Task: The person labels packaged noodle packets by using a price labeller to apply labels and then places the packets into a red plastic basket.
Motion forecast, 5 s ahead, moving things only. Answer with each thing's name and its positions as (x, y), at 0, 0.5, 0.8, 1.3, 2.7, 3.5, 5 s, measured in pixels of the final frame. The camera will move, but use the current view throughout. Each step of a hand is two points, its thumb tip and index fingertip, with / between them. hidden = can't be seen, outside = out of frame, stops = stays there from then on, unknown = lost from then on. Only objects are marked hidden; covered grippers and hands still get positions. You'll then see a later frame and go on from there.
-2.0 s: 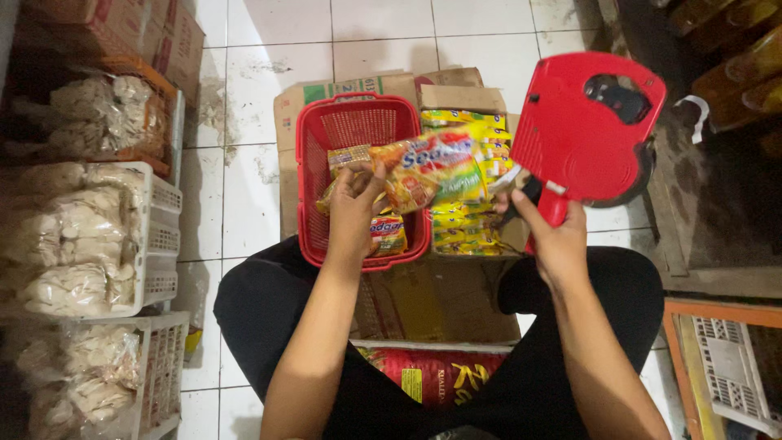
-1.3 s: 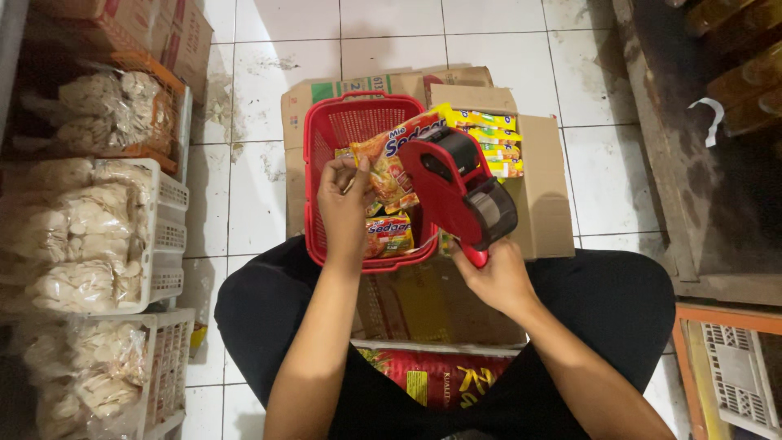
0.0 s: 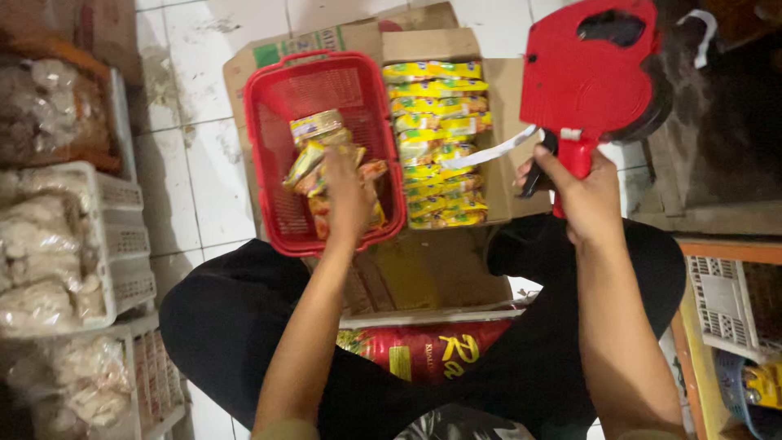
red price labeller: (593, 76) (634, 59) (589, 79) (510, 68) (416, 155) (513, 104) (507, 75)
yellow Mie Sedaap noodle packet: (325, 169) (306, 173) (306, 173) (306, 173) hidden hidden hidden
yellow Mie Sedaap noodle packet: (436, 154) (446, 154) (463, 138) (422, 182) (322, 122) (324, 163) (320, 177)
left hand: (369, 175)/(348, 149) (411, 163)/(411, 150) (428, 177)/(446, 140) (386, 188)/(367, 154) (318, 144)/(309, 127) (314, 170)/(299, 170) (414, 212)/(435, 178)
right hand: (538, 152)/(539, 147) (566, 130)/(568, 129) (521, 150)/(528, 146) (460, 178)/(470, 140) (421, 220)/(417, 197) (489, 179)/(490, 173) (470, 152)/(474, 140)

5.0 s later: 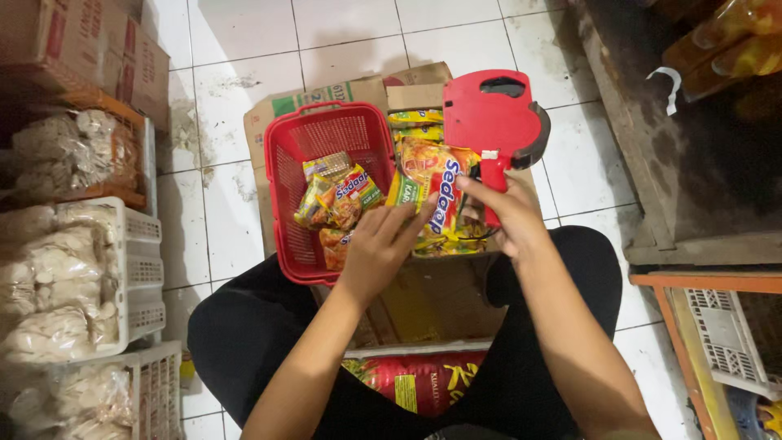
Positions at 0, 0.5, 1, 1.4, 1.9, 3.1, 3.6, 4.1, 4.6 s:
red price labeller: (492, 120) (452, 120) (509, 102) (519, 99) (507, 119) (418, 194) (495, 144) (617, 106) (602, 113)
yellow Mie Sedaap noodle packet: (431, 187) (422, 228) (417, 192) (422, 200) (358, 155) (316, 145) (344, 193) (349, 190) (349, 190)
left hand: (417, 232)/(435, 200) (403, 220)/(379, 169) (402, 222)/(386, 187) (384, 197)/(391, 188) (326, 170)/(330, 164) (296, 162)/(298, 159) (327, 194)/(299, 187) (446, 215)/(450, 189) (441, 218)/(445, 206)
right hand: (464, 182)/(468, 173) (444, 224)/(447, 180) (463, 188)/(478, 160) (469, 191)/(481, 162) (483, 189)/(481, 187) (431, 250)/(445, 249) (485, 198)/(481, 200) (575, 155)/(569, 156) (570, 162)/(565, 162)

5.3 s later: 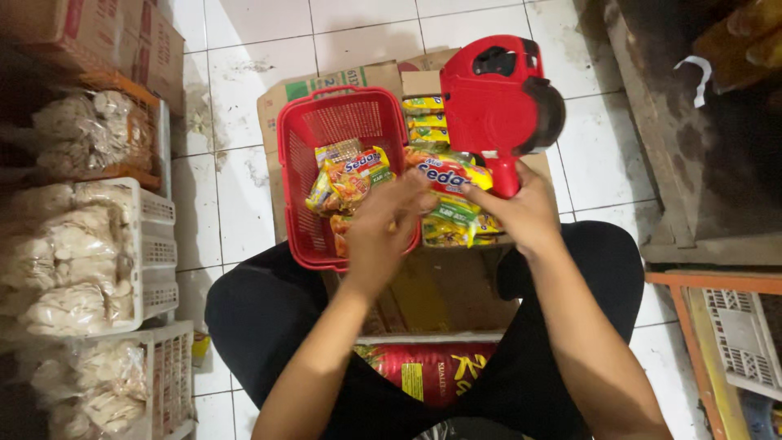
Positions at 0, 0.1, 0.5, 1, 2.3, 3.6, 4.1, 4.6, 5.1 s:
red price labeller: (499, 100) (501, 102) (518, 102) (465, 163) (503, 128) (612, 86) (530, 101) (482, 94) (525, 104)
yellow Mie Sedaap noodle packet: (445, 186) (447, 200) (447, 210) (365, 140) (352, 146) (363, 177) (363, 177) (363, 177) hidden
yellow Mie Sedaap noodle packet: hidden hidden hidden hidden hidden (477, 142) (445, 158) (429, 209) (350, 150)
left hand: (425, 208)/(422, 184) (388, 191)/(372, 160) (400, 209)/(405, 206) (338, 167)/(346, 165) (317, 163)/(323, 160) (461, 167)/(466, 136) (453, 226)/(459, 175) (387, 200)/(394, 180) (312, 164)/(316, 150)
right hand: (468, 193)/(484, 168) (474, 196)/(482, 162) (495, 191)/(494, 168) (450, 227)/(453, 209) (483, 196)/(480, 194) (573, 131)/(559, 138) (482, 168)/(487, 152) (454, 206)/(465, 159) (487, 187)/(488, 174)

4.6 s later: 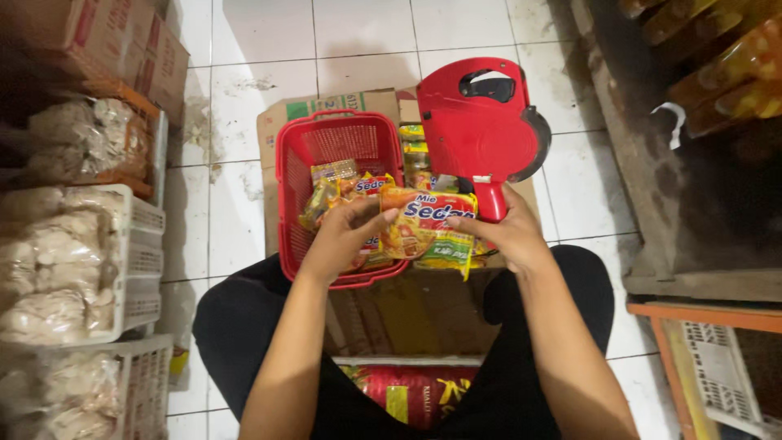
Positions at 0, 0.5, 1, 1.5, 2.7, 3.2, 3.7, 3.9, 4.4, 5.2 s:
red price labeller: (481, 125) (520, 136) (425, 200) (424, 204) (585, 110) (576, 111) (485, 149) (487, 136) (476, 142) (516, 152)
yellow Mie Sedaap noodle packet: (428, 227) (359, 168) (361, 165) (356, 160) (363, 210) stops
yellow Mie Sedaap noodle packet: hidden hidden hidden hidden (435, 192) (443, 192) (430, 193) (427, 186) (416, 225) (330, 156)
left hand: (389, 217)/(395, 199) (320, 179)/(323, 166) (334, 174)/(337, 166) (329, 170)/(332, 168) (413, 206)/(418, 185) (433, 203)/(432, 183) (438, 236)/(439, 197) (420, 231)/(413, 200) (376, 198)/(372, 188) (291, 167)/(292, 161)
right hand: (452, 226)/(463, 183) (483, 209)/(484, 198) (422, 260)/(422, 243) (420, 263)/(421, 247) (539, 168)/(539, 165) (536, 164)/(537, 166) (444, 221)/(458, 195) (455, 213)/(463, 193) (462, 217)/(462, 201) (471, 213)/(472, 204)

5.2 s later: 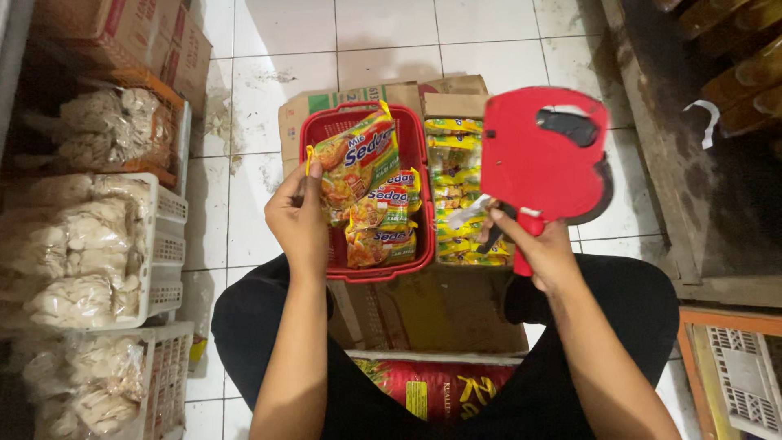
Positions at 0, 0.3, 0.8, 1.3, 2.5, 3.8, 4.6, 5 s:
red price labeller: (544, 156) (545, 160) (459, 200) (459, 193) (550, 164) (528, 141) (568, 124) (466, 171)
yellow Mie Sedaap noodle packet: (356, 159) (375, 166) (391, 158) (387, 159) (386, 144) stops
yellow Mie Sedaap noodle packet: hidden hidden hidden hidden hidden (453, 183) (410, 153) (394, 128)
left hand: (316, 169)/(317, 161) (332, 169)/(341, 158) (354, 164)/(363, 160) (354, 164)/(362, 159) (375, 185)/(371, 180) (455, 223)/(458, 189) (384, 184)/(370, 177) (384, 174)/(357, 142)
right hand: (495, 217)/(496, 208) (498, 230)/(496, 220) (450, 247)/(450, 228) (446, 252)/(444, 231) (524, 220)/(516, 221) (487, 188)/(486, 177) (509, 181)/(514, 166) (449, 229)/(452, 213)

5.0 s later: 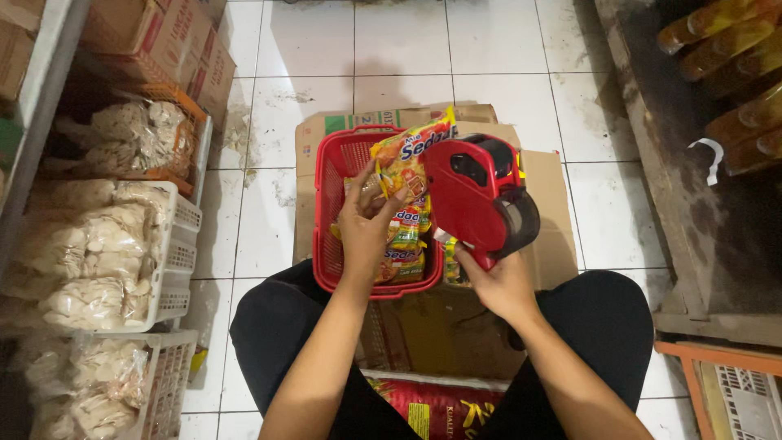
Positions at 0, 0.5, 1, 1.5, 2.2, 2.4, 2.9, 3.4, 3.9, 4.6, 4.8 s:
red price labeller: (479, 196) (465, 203) (457, 221) (546, 188) (654, 154) (641, 156) (606, 157) (549, 147) (538, 188) (467, 199) (462, 200)
yellow Mie Sedaap noodle packet: (413, 153) (411, 151) (385, 148) (387, 186) (398, 195) (398, 195) (398, 195) (398, 195) hidden hidden hidden
yellow Mie Sedaap noodle packet: hidden hidden hidden hidden hidden hidden (525, 175) (486, 232) (410, 158) (410, 144) (403, 146)
left hand: (401, 195)/(378, 163) (398, 192)/(375, 158) (370, 187)/(345, 155) (373, 200)/(359, 194) (478, 186)/(486, 164) (483, 199)/(486, 171) (507, 235)/(534, 204) (445, 210)/(441, 198) (375, 172)/(378, 172) (381, 172)/(382, 172) (373, 169)/(375, 170)
right hand: (461, 250)/(464, 235) (453, 249)/(459, 226) (456, 275)/(455, 250) (517, 237)/(514, 234) (597, 191)/(591, 194) (598, 193)/(588, 196) (553, 191)/(551, 188) (511, 229)/(516, 202) (500, 236)/(508, 220) (455, 249)/(459, 228) (445, 252)/(446, 234)

